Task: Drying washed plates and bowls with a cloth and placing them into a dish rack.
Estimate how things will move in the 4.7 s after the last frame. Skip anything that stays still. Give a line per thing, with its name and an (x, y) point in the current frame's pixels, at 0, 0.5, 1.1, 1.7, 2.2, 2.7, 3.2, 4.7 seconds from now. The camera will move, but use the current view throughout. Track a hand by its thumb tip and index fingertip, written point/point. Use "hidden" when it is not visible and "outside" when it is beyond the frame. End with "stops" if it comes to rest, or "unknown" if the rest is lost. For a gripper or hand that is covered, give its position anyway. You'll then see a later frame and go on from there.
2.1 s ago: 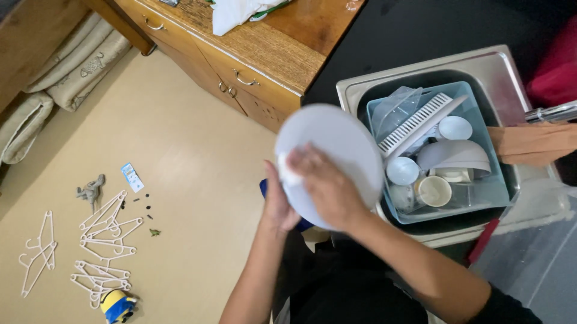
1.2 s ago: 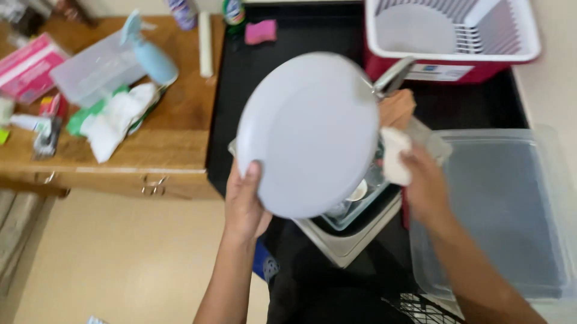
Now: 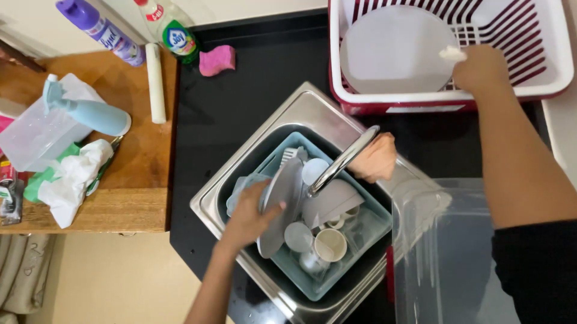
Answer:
pale gray plate: (280, 207) (220, 275) outside outside outside outside outside outside
small white cloth: (453, 55) (434, 221) (182, 300) (158, 308) outside outside (185, 291) (162, 320)
left hand: (281, 204)/(269, 178) (218, 233)/(215, 215) outside/(175, 319) outside outside/(172, 312) outside/(181, 308) outside/(161, 309) outside/(164, 323)
right hand: (464, 63)/(462, 53) (440, 220)/(444, 206) (195, 312)/(185, 299) (178, 311)/(157, 314) outside outside (198, 299)/(178, 298) outside

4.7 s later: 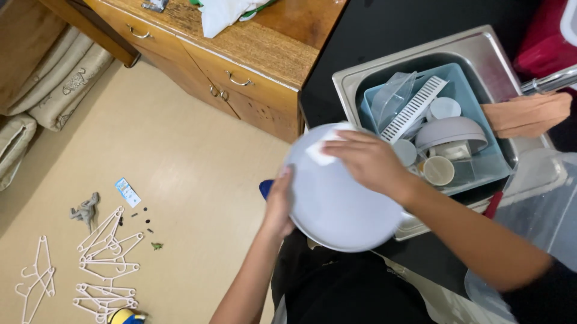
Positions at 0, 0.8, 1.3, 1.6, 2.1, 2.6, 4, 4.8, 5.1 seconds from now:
pale gray plate: (347, 187) (350, 173) (326, 175) (349, 196) (329, 177) (302, 160) (325, 156) (304, 162) (334, 182)
small white cloth: (326, 148) (385, 136) (322, 236) (382, 140) (416, 141) (334, 171) (307, 122) (339, 155) (333, 111)
left hand: (287, 170)/(294, 161) (310, 176)/(302, 157) (271, 150)/(283, 143) (304, 167)/(308, 158) (266, 169)/(271, 160) (290, 165)/(287, 140) (263, 168)/(291, 154) (245, 179)/(271, 164) (281, 174)/(306, 169)
right hand: (342, 160)/(327, 158) (382, 145)/(380, 134) (343, 227)/(327, 227) (386, 162)/(376, 153) (407, 150)/(400, 142) (336, 175)/(327, 151) (317, 139)/(309, 115) (351, 167)/(337, 149) (327, 132)/(325, 118)

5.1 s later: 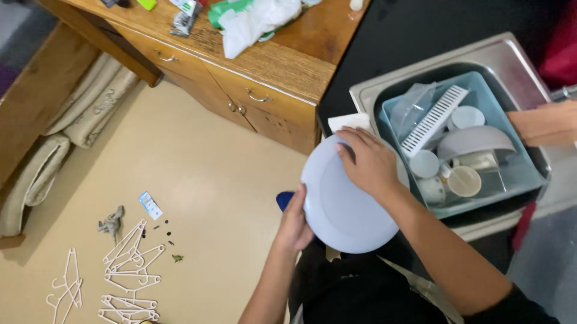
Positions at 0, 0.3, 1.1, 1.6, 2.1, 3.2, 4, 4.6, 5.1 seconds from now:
pale gray plate: (354, 192) (361, 208) (337, 188) (333, 188) (343, 196) (342, 194) outside outside outside
small white cloth: (349, 122) (349, 122) (278, 188) (285, 179) (303, 152) (342, 125) outside outside outside
left hand: (301, 185)/(325, 180) (304, 193)/(327, 192) (283, 193)/(297, 181) (317, 212)/(316, 190) (295, 200)/(315, 191) (288, 206)/(302, 193) outside outside (572, 52)/(554, 51)
right hand: (345, 142)/(343, 129) (362, 146)/(364, 139) (301, 187)/(281, 174) (314, 177)/(296, 159) (324, 163)/(308, 144) (349, 148)/(337, 127) outside outside outside

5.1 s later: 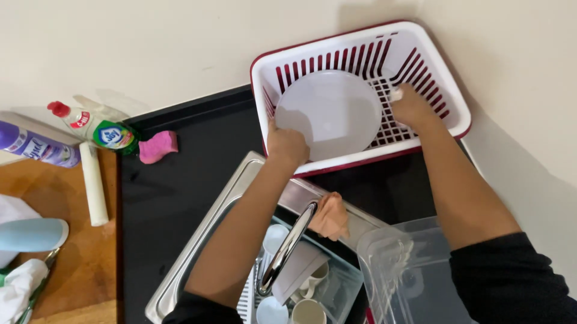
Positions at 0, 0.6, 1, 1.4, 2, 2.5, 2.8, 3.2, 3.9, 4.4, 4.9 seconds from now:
small white cloth: (396, 95) (434, 95) (403, 309) outside outside outside outside outside outside outside outside
white mug with orange print: (313, 277) (313, 277) (313, 277) (313, 277) (313, 277) (313, 277) (313, 277) (311, 261) (290, 290) (253, 241) (265, 222)
left hand: (303, 145)/(294, 145) (240, 177)/(233, 167) (286, 318)/(259, 294) (307, 278)/(280, 237) (299, 293)/(285, 253) (277, 290)/(271, 282) outside/(298, 309) outside outside outside outside
right hand: (397, 103)/(401, 87) (428, 114)/(420, 98) (408, 301)/(391, 287) outside outside outside/(324, 305) (309, 323)/(308, 310) (305, 286)/(299, 277) (293, 304)/(294, 287) (251, 260)/(249, 251) (266, 245)/(268, 242)

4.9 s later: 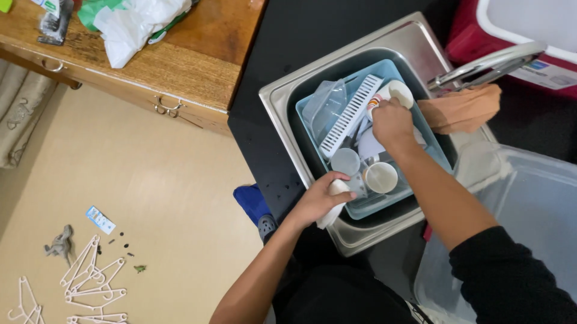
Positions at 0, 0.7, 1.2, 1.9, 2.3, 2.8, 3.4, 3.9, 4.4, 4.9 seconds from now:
small white cloth: (333, 203) (352, 154) (349, 153) (344, 153) (342, 165) (340, 181) (337, 199) (345, 197) (353, 195) (367, 165)
pale gray bowl: (374, 144) (385, 135) (384, 143) (436, 142) (478, 149) (469, 155) (384, 139) (383, 136) (387, 138) (397, 133)
white mug with orange print: (390, 97) (394, 96) (393, 101) (389, 100) (401, 134) (404, 142) (395, 121) (387, 103) stops
left hand: (354, 196)/(350, 181) (368, 157)/(359, 143) (388, 113)/(382, 110) (382, 107)/(378, 106) (407, 141)/(399, 138) (398, 146)/(397, 141) (354, 165)/(343, 147) (386, 183)/(342, 126) (387, 181)/(354, 127) (386, 171)/(362, 129)
right hand: (380, 117)/(380, 116) (388, 132)/(397, 114) (414, 145)/(401, 123) (466, 168)/(468, 132) (517, 174)/(563, 148) (510, 183)/(557, 154) (422, 147)/(422, 145) (418, 155)/(419, 157) (421, 159)/(422, 155) (413, 157)/(431, 142)

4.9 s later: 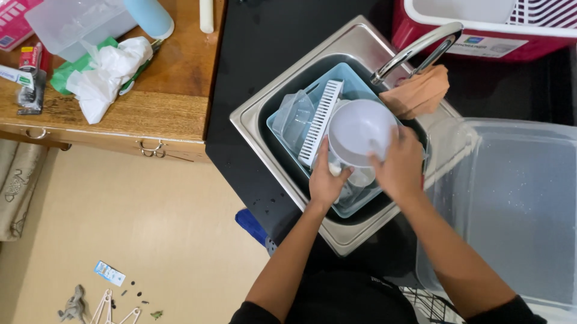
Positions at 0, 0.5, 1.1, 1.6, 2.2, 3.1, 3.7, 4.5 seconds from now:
small white cloth: (334, 168) hidden hidden (342, 186) (351, 191) (276, 190) (282, 223) (280, 217)
pale gray bowl: (363, 133) (367, 131) (359, 132) (353, 130) (349, 128) (376, 166) (346, 187) (335, 164)
left hand: (353, 171)/(323, 135) (367, 159)/(332, 120) (366, 167)/(334, 117) (363, 158)/(328, 120) (365, 166)/(329, 136) (273, 178)/(263, 161) (300, 232)/(272, 199) (318, 170)/(311, 153)
right hand: (374, 153)/(388, 136) (354, 149)/(355, 145) (361, 139)/(362, 136) (356, 132)/(357, 136) (368, 105)/(376, 127) (408, 142)/(404, 157) (366, 174)/(369, 187) (337, 174)/(352, 179)

